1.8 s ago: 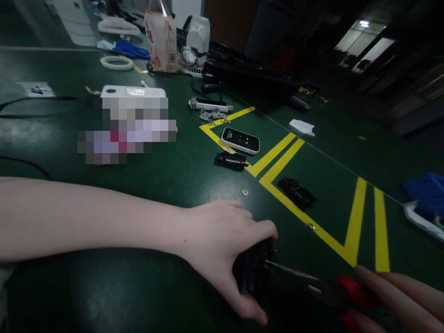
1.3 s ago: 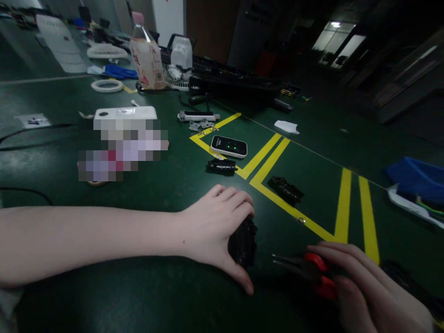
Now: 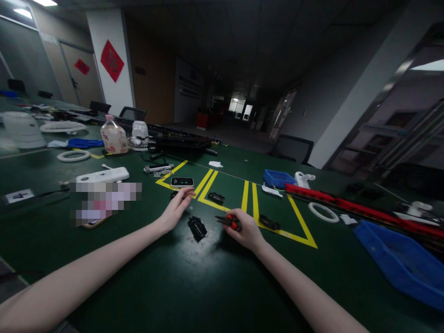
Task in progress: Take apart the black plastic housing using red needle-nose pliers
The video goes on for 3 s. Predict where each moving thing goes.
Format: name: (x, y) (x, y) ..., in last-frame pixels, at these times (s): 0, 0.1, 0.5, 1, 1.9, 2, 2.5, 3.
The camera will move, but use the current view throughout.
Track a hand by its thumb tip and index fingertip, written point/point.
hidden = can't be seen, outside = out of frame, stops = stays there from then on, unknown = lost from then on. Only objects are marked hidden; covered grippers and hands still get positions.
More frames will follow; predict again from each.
black plastic housing: (197, 228) (197, 228) (197, 228) (199, 229) (204, 234) (204, 233) (204, 230) (201, 227)
red needle-nose pliers: (231, 222) (230, 220) (230, 225) (229, 232) (231, 234) (231, 234) (226, 223) (223, 220)
left hand: (195, 197)/(195, 189) (197, 199)/(198, 193) (201, 213)/(202, 208) (198, 210)/(200, 215) (214, 241)/(215, 228) (215, 239)/(216, 229) (206, 220)/(206, 226) (202, 210)/(200, 221)

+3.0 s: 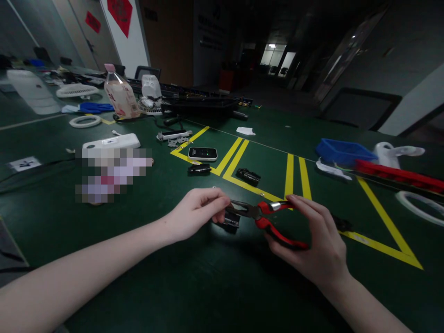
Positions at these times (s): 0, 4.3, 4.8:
black plastic housing: (229, 222) (238, 249) (237, 250)
left hand: (231, 201)/(227, 216) (235, 256)/(231, 237) (235, 259)/(232, 237)

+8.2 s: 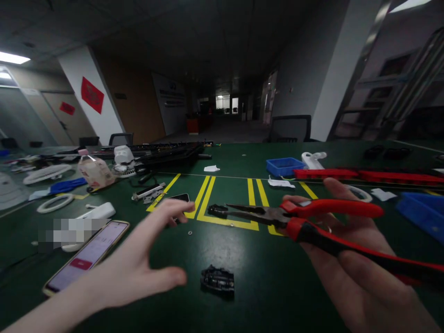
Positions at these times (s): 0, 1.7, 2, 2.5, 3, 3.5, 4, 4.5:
black plastic housing: (219, 281) (210, 283) (213, 278) (213, 284) (216, 286) (217, 285) (212, 280) (209, 285)
red needle-nose pliers: (293, 219) hidden (239, 237) (236, 241) (234, 246) (245, 242) (234, 244) (232, 251)
left hand: (183, 270)/(186, 216) (195, 266)/(205, 254) (194, 269)/(209, 255) (201, 283)/(207, 264) (202, 295)/(209, 266) (202, 293)/(206, 267) (202, 289)/(203, 264) (203, 298)/(200, 273)

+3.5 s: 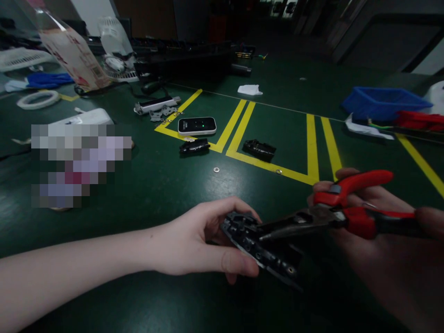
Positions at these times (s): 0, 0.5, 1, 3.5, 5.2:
black plastic housing: (262, 248) (255, 239) (247, 241) (237, 224) (248, 235)
red needle-nose pliers: (343, 212) (331, 213) (316, 221) (317, 219) hidden
left hand: (258, 276)/(261, 233) (260, 270)/(255, 226) (262, 286)/(243, 232) (253, 252)/(258, 202) (255, 273)/(267, 225)
right hand: (405, 200)/(354, 185) (390, 200)/(340, 184) (357, 204)/(321, 186) (346, 217)/(326, 199) unknown

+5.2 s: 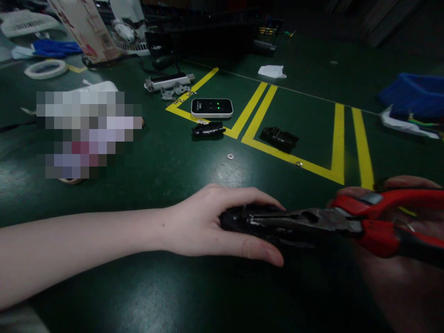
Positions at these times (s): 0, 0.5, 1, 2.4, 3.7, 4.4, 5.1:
black plastic housing: (262, 227) (260, 254) (263, 258) (269, 227) (264, 232) (263, 238) (254, 232)
red needle-nose pliers: hidden (340, 228) (343, 227) hidden (374, 223) (363, 224) (331, 223)
left hand: (275, 268)/(291, 219) (262, 308)/(303, 260) (261, 305)/(283, 262) (286, 325)/(288, 216) (269, 320)/(286, 211) (266, 299)/(278, 224) (271, 274)/(278, 233)

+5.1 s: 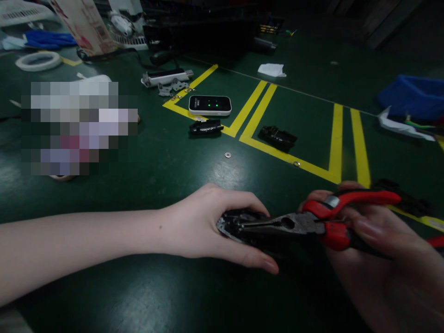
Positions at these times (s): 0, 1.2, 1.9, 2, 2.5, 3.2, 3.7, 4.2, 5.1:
black plastic housing: (250, 231) (249, 222) (251, 242) (254, 240) (276, 229) (274, 217) (278, 219) (281, 248) (281, 248)
red needle-nose pliers: (327, 224) (337, 209) (331, 251) (329, 250) (340, 236) (332, 207) (349, 221) (334, 239) (336, 242)
left hand: (265, 275)/(274, 233) (273, 259)/(270, 221) (274, 294)/(263, 245) (275, 292)/(262, 243) (298, 274)/(282, 236) (301, 253)/(296, 207) (305, 253)/(309, 202) (320, 299)/(308, 254) (319, 300)/(302, 247)
right hand: (346, 208)/(333, 187) (385, 208)/(361, 155) (389, 307)/(379, 211) (379, 307)/(378, 218) (370, 273)/(369, 225) (327, 216)/(326, 192) (334, 219)/(340, 194) (314, 229)/(324, 214) (325, 231)/(329, 228)

